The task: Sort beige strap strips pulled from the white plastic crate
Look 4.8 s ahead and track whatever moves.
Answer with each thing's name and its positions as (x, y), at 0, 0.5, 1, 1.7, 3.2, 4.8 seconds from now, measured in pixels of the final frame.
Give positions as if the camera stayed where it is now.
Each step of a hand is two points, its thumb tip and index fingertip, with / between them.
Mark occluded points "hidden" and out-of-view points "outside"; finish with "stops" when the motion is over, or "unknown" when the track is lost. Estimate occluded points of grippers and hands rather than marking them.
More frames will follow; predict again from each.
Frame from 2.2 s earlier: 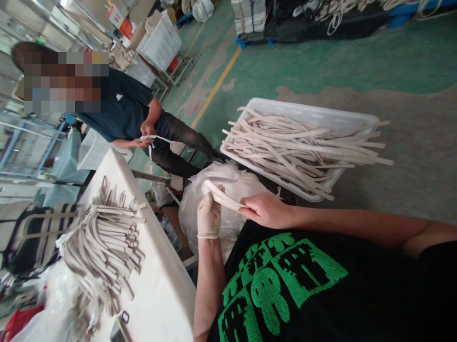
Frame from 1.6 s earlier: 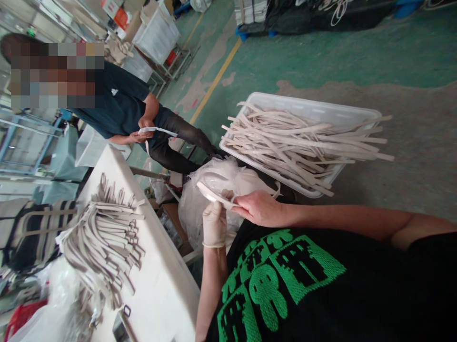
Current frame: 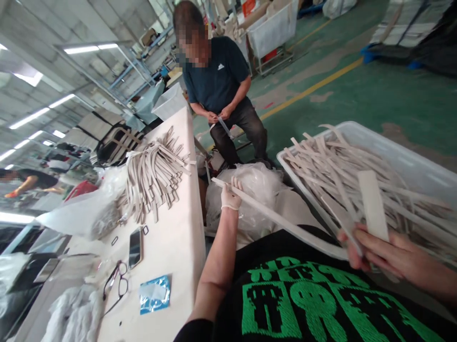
beige strap strip: (293, 229) (287, 227) (297, 219) (343, 205) hidden hidden
beige strap strip: (373, 209) (313, 176) (308, 176) (423, 139) (402, 128) (290, 195)
left hand: (226, 181)/(232, 175) (277, 191)/(285, 193) (302, 203)/(305, 208) (325, 230)/(322, 233) (257, 210)/(257, 208) (230, 205)/(232, 210)
right hand: (348, 227)/(340, 248) (292, 194)/(293, 196) (295, 192)/(296, 196) (378, 173)/(373, 181) (405, 149)/(395, 163) (285, 205)/(285, 213)

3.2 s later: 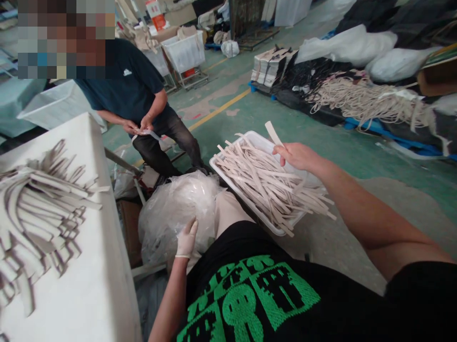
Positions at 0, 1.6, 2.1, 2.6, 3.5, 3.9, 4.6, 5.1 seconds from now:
beige strap strip: (274, 136) (225, 196) (226, 196) (226, 196) (193, 182) (211, 196) (205, 217) (204, 216)
left hand: (199, 219)/(199, 216) (173, 222)/(176, 226) unknown
right hand: (278, 149)/(276, 159) (222, 206)/(224, 213) (223, 206)/(223, 212) (222, 205)/(223, 212) (186, 205)/(192, 204) (203, 214)/(212, 224) (200, 236)/(213, 246) (201, 233)/(213, 247)

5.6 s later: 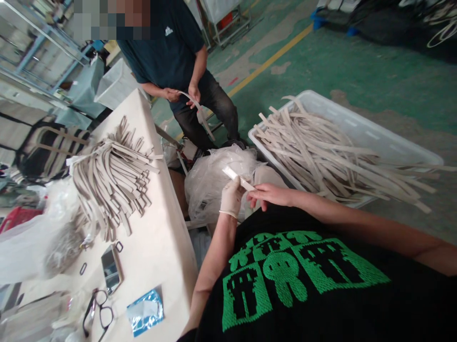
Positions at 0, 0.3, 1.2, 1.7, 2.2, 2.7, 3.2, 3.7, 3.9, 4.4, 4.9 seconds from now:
beige strap strip: (241, 181) (238, 173) (243, 184) (243, 192) (239, 184) (242, 185) (243, 189) (242, 192) (260, 203) (267, 193) (278, 181)
left hand: (237, 175)/(241, 180) (243, 174)/(247, 176) (240, 177)/(242, 176) (224, 174)/(237, 168) (214, 163)/(220, 156) (218, 162)/(222, 156) (218, 164)/(224, 159) (212, 170)/(219, 165) (184, 173)/(188, 166) (266, 185)/(276, 189) (288, 198)/(291, 208)
right hand: (245, 195)/(251, 204) (249, 185)/(256, 196) (250, 192)/(255, 200) (253, 201)/(255, 210) (251, 196)/(254, 205) (252, 197)/(254, 205) (258, 188)/(251, 190) (263, 197)/(256, 202) (299, 200)/(298, 209) (262, 174)/(267, 178) (275, 158)/(267, 160)

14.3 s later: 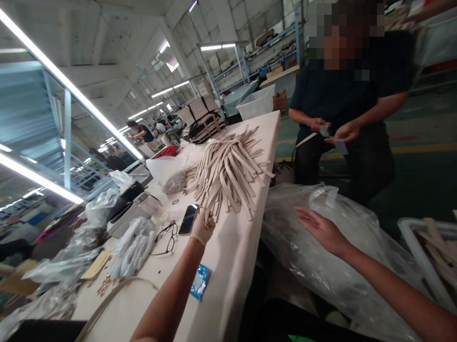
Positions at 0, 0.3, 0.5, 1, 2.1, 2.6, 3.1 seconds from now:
bundle of beige straps: (221, 186) (228, 193) (231, 200) (236, 205) (241, 206) (250, 210) (242, 209)
left hand: (207, 204)/(207, 210) (210, 214)/(212, 223) (222, 219)/(224, 224) (241, 225)/(241, 217) (214, 191)/(215, 192) (234, 192)/(229, 180) (234, 196)/(238, 189)
right hand: (297, 221)/(293, 211) (240, 186)/(243, 183) (232, 184)/(237, 187) (228, 193)/(227, 198) (236, 199)/(234, 198) unknown

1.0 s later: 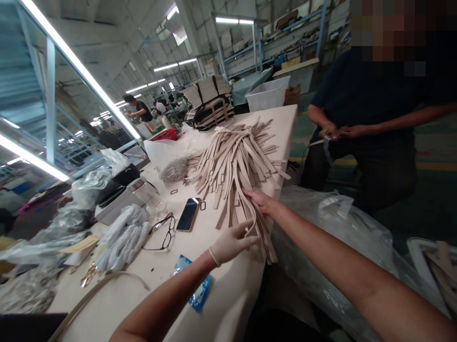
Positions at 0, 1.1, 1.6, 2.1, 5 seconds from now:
bundle of beige straps: (248, 207) (251, 207) (258, 212) (253, 211) outside
left hand: (255, 233)/(253, 222) (221, 186)/(222, 187) (242, 189)/(238, 175) (244, 195)/(249, 187) (379, 243)/(405, 254)
right hand: (238, 190)/(236, 196) (245, 198)/(244, 197) unknown

